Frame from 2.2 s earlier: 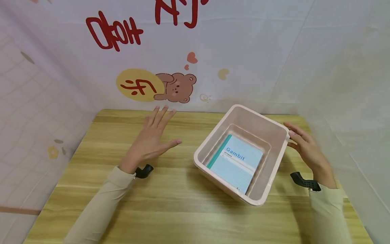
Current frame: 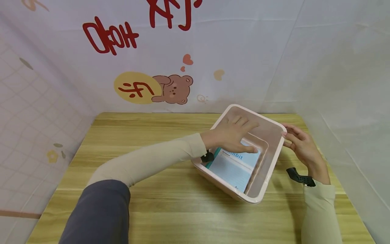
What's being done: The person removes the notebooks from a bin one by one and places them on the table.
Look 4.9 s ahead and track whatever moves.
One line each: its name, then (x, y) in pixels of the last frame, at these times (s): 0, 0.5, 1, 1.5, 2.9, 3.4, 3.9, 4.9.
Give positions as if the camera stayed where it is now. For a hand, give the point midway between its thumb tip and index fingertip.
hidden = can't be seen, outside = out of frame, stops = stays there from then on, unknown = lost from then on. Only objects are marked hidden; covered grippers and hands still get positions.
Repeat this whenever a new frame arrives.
light blue Gambit notebook: (233, 164) (233, 164) (233, 164) (235, 165) (238, 161) (238, 156) (242, 143) (217, 108)
left hand: (260, 137) (257, 144) (257, 153) (256, 154) (258, 151) (261, 142) (269, 127) (240, 76)

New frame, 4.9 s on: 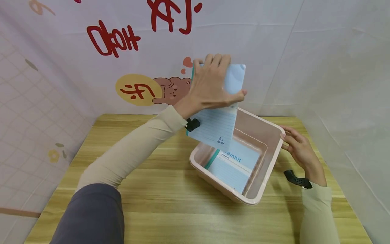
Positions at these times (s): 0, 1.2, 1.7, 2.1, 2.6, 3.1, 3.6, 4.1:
light blue Gambit notebook: (216, 108) (174, 115) (170, 121) (168, 126) (168, 131) stops
left hand: (238, 78) (188, 92) (183, 102) (181, 106) (181, 113) (178, 117) (181, 115) (192, 109)

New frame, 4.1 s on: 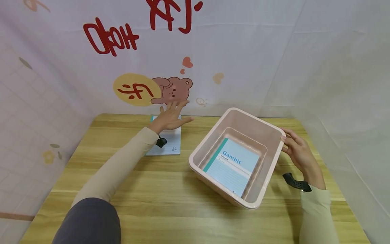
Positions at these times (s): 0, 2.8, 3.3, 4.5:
left hand: (191, 109) (258, 150) (257, 156) (254, 158)

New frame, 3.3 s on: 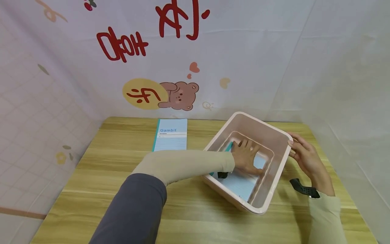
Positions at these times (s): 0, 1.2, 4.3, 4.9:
light blue Gambit notebook: (238, 174) (241, 175) (223, 115) (177, 116)
left hand: (263, 160) (260, 162) (247, 81) (192, 87)

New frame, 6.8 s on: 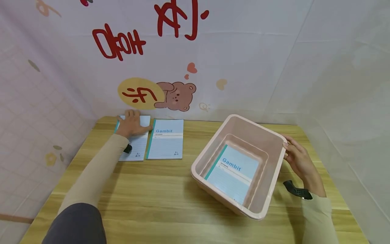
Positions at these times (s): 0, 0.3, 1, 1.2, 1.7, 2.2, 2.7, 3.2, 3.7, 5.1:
left hand: (144, 121) (144, 122) (157, 114) (163, 114) (183, 113) (204, 106) (234, 108) (259, 122) (269, 143) (256, 166)

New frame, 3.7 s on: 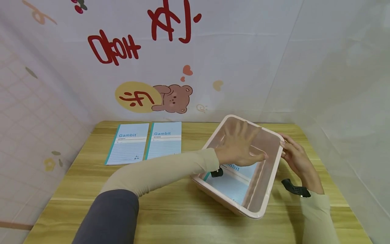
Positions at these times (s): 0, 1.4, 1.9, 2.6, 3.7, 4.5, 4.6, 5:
light blue Gambit notebook: (230, 176) (230, 176) (231, 176) (233, 175) (237, 161) (236, 139) (236, 135) (220, 121)
left hand: (266, 142) (254, 165) (254, 165) (255, 162) (262, 143) (261, 114) (259, 109) (238, 93)

